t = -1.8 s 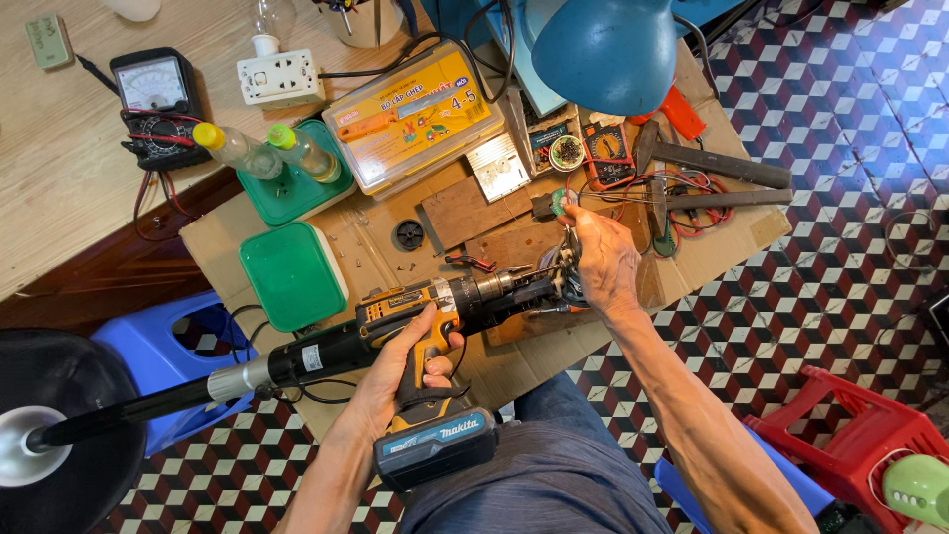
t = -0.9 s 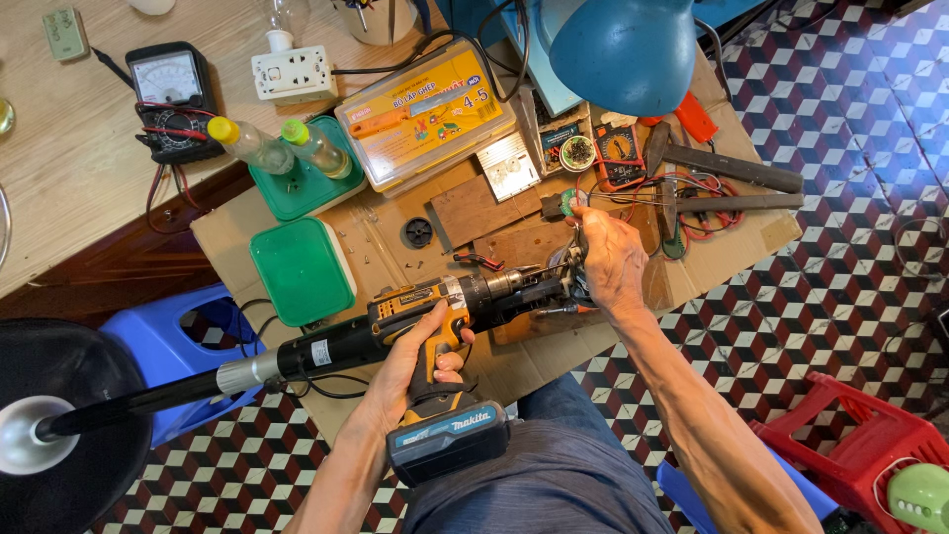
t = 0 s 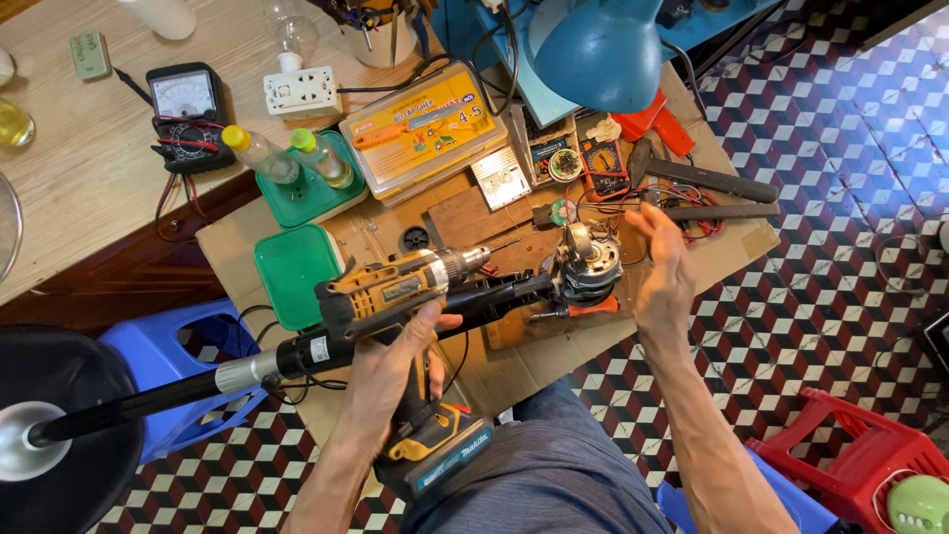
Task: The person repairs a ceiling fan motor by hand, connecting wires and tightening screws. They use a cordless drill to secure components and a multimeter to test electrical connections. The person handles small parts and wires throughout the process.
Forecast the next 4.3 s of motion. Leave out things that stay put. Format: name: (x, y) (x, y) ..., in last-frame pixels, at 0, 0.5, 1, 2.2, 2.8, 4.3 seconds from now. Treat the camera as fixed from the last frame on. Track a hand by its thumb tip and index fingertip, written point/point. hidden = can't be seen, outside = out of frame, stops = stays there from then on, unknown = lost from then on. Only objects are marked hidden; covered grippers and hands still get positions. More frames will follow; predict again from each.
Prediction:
yellow and black cordless drill: (409, 353) (725, 315) (764, 219) (655, 159) stops
left hand: (428, 312)/(446, 316) (754, 406)/(667, 253) (790, 301)/(757, 236) (582, 285)/(557, 277) (581, 312)/(557, 304) (511, 331)/(507, 319)
right hand: (664, 231)/(639, 210) (656, 400)/(654, 369) (756, 228)/(741, 213) (625, 239)/(605, 227) (617, 240)/(594, 224) (637, 224)/(623, 184)

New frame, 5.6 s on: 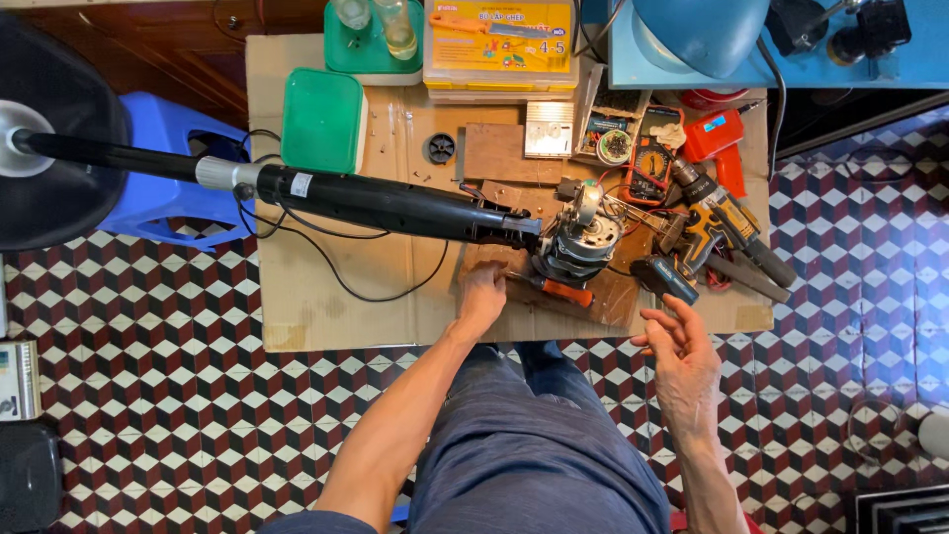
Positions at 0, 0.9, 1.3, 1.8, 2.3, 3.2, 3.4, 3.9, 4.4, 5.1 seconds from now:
orange-handled screwdriver: (558, 289) (609, 313) (657, 250) outside outside hidden hidden hidden hidden hidden
small crumpled white rag: (670, 133) (670, 133) (670, 133) (670, 133) (670, 133) (670, 133) (670, 133) (670, 133) (670, 133) (557, 194)
left hand: (505, 273)/(505, 258) (569, 322)/(567, 316) (551, 274)/(565, 274) (451, 131)/(461, 134) (421, 166)/(437, 178) (387, 97)/(446, 114) (480, 108)/(495, 112) (472, 160)/(465, 144) (522, 240)/(514, 226) (450, 177)/(446, 163)
right hand: (657, 324)/(666, 297) (626, 343)/(637, 290) (698, 271)/(693, 205) outside outside (554, 47)/(553, 25) (639, 174)/(632, 164) (656, 199)/(652, 192) (672, 143)/(673, 133) (559, 195)/(558, 194)

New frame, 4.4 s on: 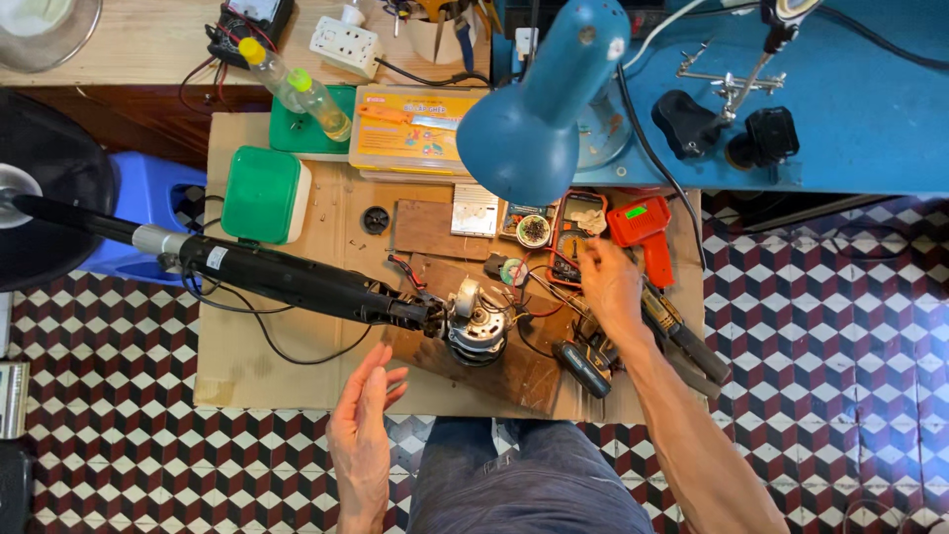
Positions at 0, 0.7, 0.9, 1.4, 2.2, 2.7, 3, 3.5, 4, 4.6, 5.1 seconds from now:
small crumpled white rag: (590, 221) (455, 289) (428, 296) (416, 286) (358, 261) (382, 295) (388, 294) (469, 426) (512, 516) stops
thin motor wires with black capacitor: (540, 314) (540, 314) (540, 314) (540, 314) (540, 314) (540, 314) (540, 314) (540, 314) (518, 314) (524, 324) (533, 364)
left hand: (373, 374)/(382, 350) (320, 298)/(327, 279) (327, 294)/(332, 278) (330, 291)/(335, 278) (333, 292)/(335, 279) (335, 292)/(335, 275) (331, 300)/(330, 283) (422, 398)/(423, 376) (433, 428)/(428, 404) (460, 427)/(455, 400) (510, 379)/(509, 360)
right hand: (581, 257)/(586, 244) (470, 296)/(473, 293) (454, 305)/(449, 300) (451, 308)/(448, 300) (442, 290)/(420, 276) (462, 311)/(456, 308) (484, 289)/(479, 288) (527, 353)/(534, 346) (529, 312)/(523, 282) (523, 323)/(519, 322) (553, 349)/(532, 335)

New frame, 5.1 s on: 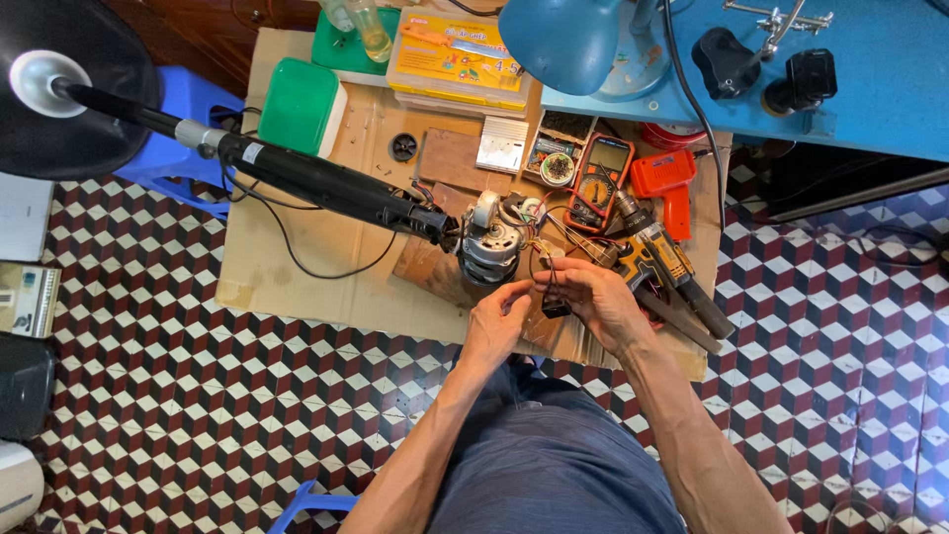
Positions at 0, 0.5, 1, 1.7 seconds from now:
thin motor wires with black capacitor: (549, 291) (547, 276) (548, 263) (545, 255)
left hand: (525, 298)/(527, 285) (533, 275)/(538, 267) (545, 264)/(545, 260) (541, 264)/(536, 254)

